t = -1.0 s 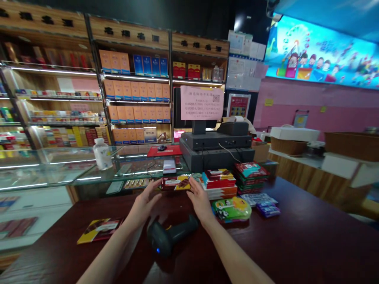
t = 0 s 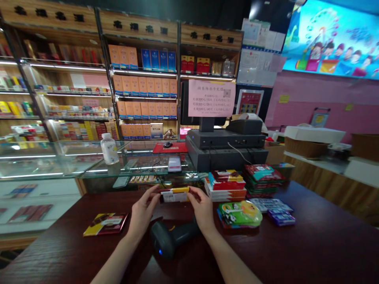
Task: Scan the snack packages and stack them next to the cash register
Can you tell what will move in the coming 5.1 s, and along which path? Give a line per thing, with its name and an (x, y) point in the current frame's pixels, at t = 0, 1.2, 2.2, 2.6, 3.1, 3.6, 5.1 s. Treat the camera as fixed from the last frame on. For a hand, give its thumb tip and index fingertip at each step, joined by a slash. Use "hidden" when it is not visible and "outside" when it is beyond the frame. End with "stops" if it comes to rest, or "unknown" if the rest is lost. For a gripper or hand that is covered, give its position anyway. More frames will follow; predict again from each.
red and yellow chocolate bar: (175, 195) (172, 199) (163, 193) (162, 191) (161, 191) (164, 193) (140, 187)
black handheld barcode scanner: (172, 237) (172, 237) (169, 236) (175, 215) (175, 220) (173, 238) (176, 235)
left hand: (158, 195)/(158, 185) (162, 211)/(162, 188) (153, 204)/(153, 186) (151, 203)/(152, 186) (151, 203)/(151, 186) (153, 204)/(153, 186) (119, 189)/(125, 186)
right hand: (189, 193)/(187, 188) (185, 198)/(184, 187) (181, 241)/(168, 217) (183, 226)/(177, 198) (183, 232)/(176, 202) (181, 248)/(172, 219) (150, 191)/(149, 187)

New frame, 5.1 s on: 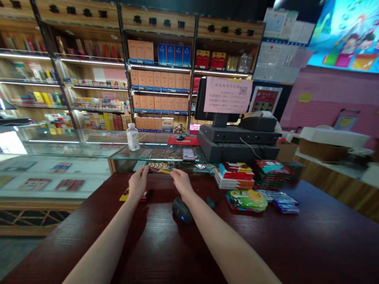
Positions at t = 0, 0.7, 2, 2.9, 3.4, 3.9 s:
red and yellow chocolate bar: (160, 170) (138, 189) (136, 194) stops
left hand: (147, 168)/(150, 167) (125, 187)/(125, 183) (119, 194)/(122, 189) (160, 176)/(161, 169) (197, 166)/(197, 161) (224, 166)/(223, 158)
right hand: (171, 172)/(169, 169) (147, 196)/(151, 182) (146, 206)/(149, 188) (184, 181)/(183, 168) (223, 171)/(220, 159) (251, 167)/(248, 157)

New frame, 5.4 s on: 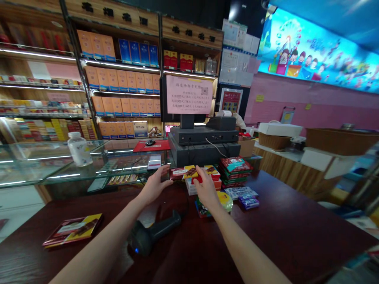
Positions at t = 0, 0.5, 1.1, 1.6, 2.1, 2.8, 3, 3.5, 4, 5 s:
red and yellow chocolate bar: (184, 173) (159, 180) (151, 189) (154, 190) (154, 189) (153, 195) (153, 197) (150, 197) (139, 192) (132, 189)
black handheld barcode scanner: (151, 234) (151, 234) (151, 234) (151, 234) (151, 234) (151, 234) (151, 234) (151, 234) (151, 234) (150, 206)
left hand: (172, 182)/(170, 167) (146, 190)/(145, 175) (138, 201)/(137, 184) (139, 204)/(139, 186) (138, 198)/(142, 189) (140, 205)/(137, 181) (141, 209)/(143, 186) (137, 207)/(142, 185) (127, 202)/(130, 184) (121, 200)/(122, 183)
right hand: (195, 179)/(195, 166) (172, 188)/(171, 173) (167, 197)/(163, 180) (171, 196)/(165, 183) (169, 192)/(165, 186) (167, 189)/(165, 187) (167, 190)/(165, 187) (166, 192)/(165, 183) (159, 218)/(155, 194) (158, 217)/(151, 191)

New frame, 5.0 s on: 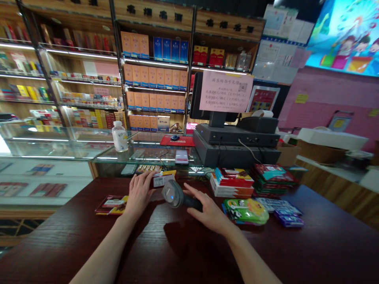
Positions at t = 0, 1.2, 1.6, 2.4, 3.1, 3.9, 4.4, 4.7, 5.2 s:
red and yellow chocolate bar: (163, 179) (163, 179) (165, 180) (178, 188) (181, 185) (183, 184) (184, 186) stops
black handheld barcode scanner: (181, 198) (177, 218) (180, 220) stops
left hand: (153, 187)/(155, 172) (152, 187)/(154, 172) (155, 187)/(157, 172) (164, 193)/(171, 177) (167, 189)/(167, 176) (170, 187)/(169, 185) (171, 193)/(170, 177) (170, 195)/(170, 176) (169, 196)/(171, 178)
right hand: (190, 211)/(184, 184) (189, 229)/(176, 201) (187, 230)/(178, 203) (192, 197)/(190, 182) (193, 196)/(193, 180) (196, 192)/(196, 186) (197, 197)/(197, 176) stops

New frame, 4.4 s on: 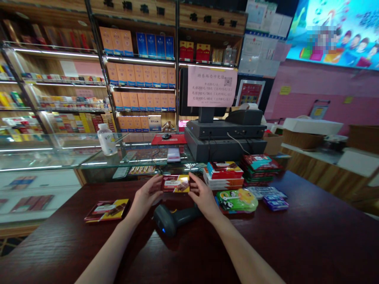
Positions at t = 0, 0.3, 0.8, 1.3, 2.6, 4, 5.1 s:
red and yellow chocolate bar: (176, 184) (175, 185) (175, 186) (174, 186) (130, 191) (107, 209) (108, 208)
left hand: (163, 192)/(162, 176) (162, 194)/(162, 175) (161, 195)/(163, 177) (160, 195)/(163, 177) (112, 201)/(119, 180) (87, 219)/(96, 194) (126, 192)/(134, 181)
right hand: (190, 193)/(188, 173) (190, 195)/(187, 173) (191, 195)/(186, 173) (191, 195)/(184, 175) (145, 196)/(139, 178) (119, 215)/(117, 195) (145, 193)/(140, 186)

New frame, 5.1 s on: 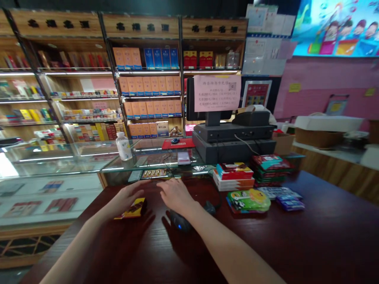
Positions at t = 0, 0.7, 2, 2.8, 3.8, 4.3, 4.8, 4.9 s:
red and yellow chocolate bar: (235, 168) (235, 168) (235, 166) (227, 171) (186, 180) (185, 186) stops
left hand: (145, 191)/(150, 182) (192, 180)/(195, 173) (229, 172)/(223, 159) (217, 177)/(215, 163) (174, 188)/(173, 173) (172, 194)/(172, 178) (173, 197)/(174, 178) (173, 197)/(173, 180)
right hand: (161, 192)/(157, 186) (213, 177)/(207, 172) (248, 168)/(245, 158) (241, 174)/(239, 161) (201, 187)/(196, 169) (201, 193)/(194, 173) stops

